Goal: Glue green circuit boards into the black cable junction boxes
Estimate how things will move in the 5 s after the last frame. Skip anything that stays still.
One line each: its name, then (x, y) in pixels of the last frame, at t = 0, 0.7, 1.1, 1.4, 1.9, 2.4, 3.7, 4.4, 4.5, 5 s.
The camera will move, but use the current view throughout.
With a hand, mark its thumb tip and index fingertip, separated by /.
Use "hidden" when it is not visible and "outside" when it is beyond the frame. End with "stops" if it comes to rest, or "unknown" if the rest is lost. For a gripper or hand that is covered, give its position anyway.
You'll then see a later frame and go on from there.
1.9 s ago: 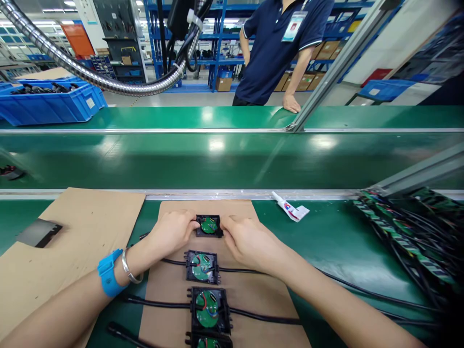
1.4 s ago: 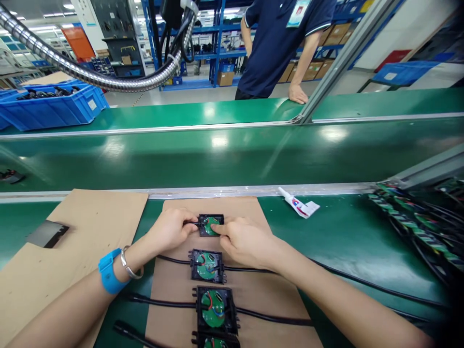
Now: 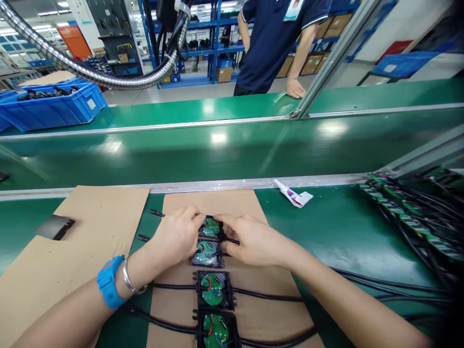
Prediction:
black junction box with green board and cables: (207, 253) (207, 253) (207, 253) (207, 253) (207, 253) (207, 253) (207, 253) (198, 258) (196, 256) (204, 257)
black junction box with green board and cables: (214, 289) (214, 289) (214, 289) (214, 289) (214, 289) (214, 289) (214, 289) (214, 289) (214, 289) (199, 289)
left hand: (196, 229)/(204, 221) (202, 236)/(209, 239) (200, 237)/(209, 239) (200, 238)/(207, 240) (202, 239)/(206, 240) (202, 238)/(206, 240) (192, 220)/(203, 218) (186, 245)/(188, 244) (186, 254)/(187, 256) (185, 292)/(190, 292)
right hand: (229, 243)/(215, 227) (224, 226)/(226, 234) (228, 229)/(230, 236) (226, 231)/(230, 242) (228, 229)/(224, 230) (228, 225)/(232, 235) (226, 227)/(218, 226) (197, 257)/(196, 242) (191, 272)/(194, 257) (194, 318)/(195, 294)

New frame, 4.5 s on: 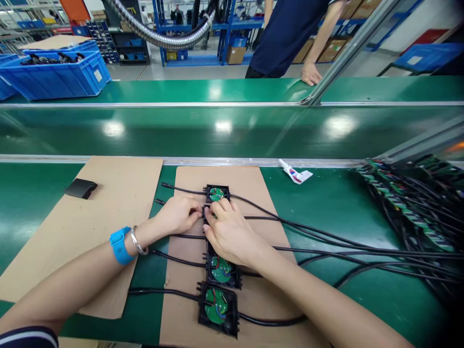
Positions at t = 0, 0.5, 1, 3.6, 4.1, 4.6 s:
black junction box with green board and cables: (212, 246) (211, 239) (224, 247) hidden hidden hidden
left hand: (199, 213)/(200, 215) (200, 239)/(203, 240) (190, 312)/(199, 266) (97, 172)/(93, 156) outside outside
right hand: (206, 224)/(206, 215) (209, 252)/(208, 241) (230, 314)/(222, 281) unknown

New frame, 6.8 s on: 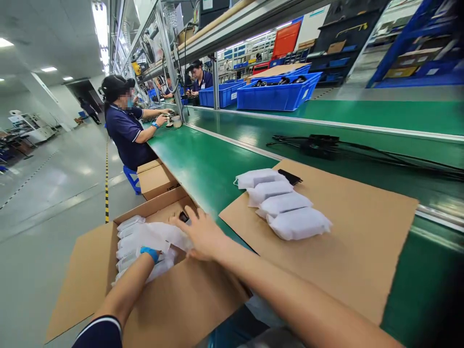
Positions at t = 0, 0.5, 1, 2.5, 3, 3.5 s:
white wrapping sheet: hidden (152, 169) (369, 167) hidden outside hidden
black plastic housing: hidden hidden hidden (397, 245) (393, 259) (389, 275)
right hand: (188, 257)/(178, 225) (177, 161)/(173, 165) (441, 162)/(385, 153) unknown

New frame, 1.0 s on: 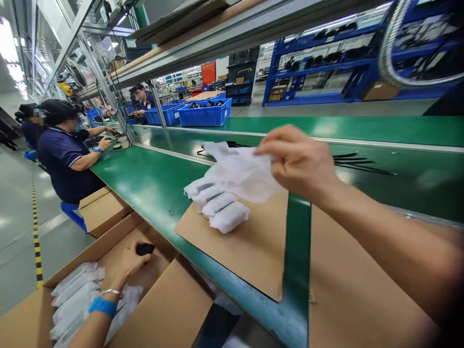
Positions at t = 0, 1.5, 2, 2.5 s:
white wrapping sheet: (243, 171) outside (316, 65) hidden
black plastic housing: hidden (269, 217) (267, 227) (265, 239)
left hand: (150, 249)/(145, 244) (262, 239)/(268, 229) (293, 297)/(309, 275) (250, 227)/(248, 211)
right hand: (266, 164)/(247, 162) outside outside unknown

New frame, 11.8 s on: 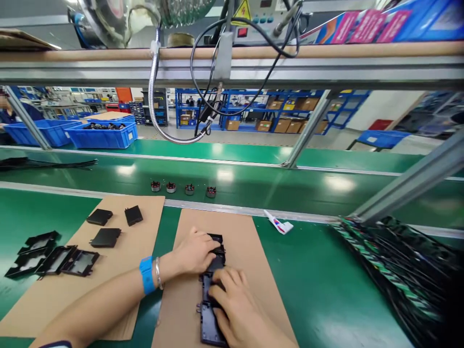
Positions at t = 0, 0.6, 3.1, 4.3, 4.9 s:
black plastic housing: (133, 215) (152, 203) hidden (266, 273) hidden
black plastic housing: (213, 325) (214, 316) hidden (227, 330) (227, 330)
black plastic housing: (212, 289) (216, 292) hidden (226, 298) (226, 298)
black plastic housing: (216, 261) (215, 264) hidden (227, 277) (227, 277)
bunch of black cables with green circuit boards: hidden hidden hidden (330, 169) (236, 179)
left hand: (216, 254)/(217, 247) (160, 205)/(159, 200) unknown
right hand: (220, 310)/(212, 298) (224, 316)/(205, 263) outside unknown

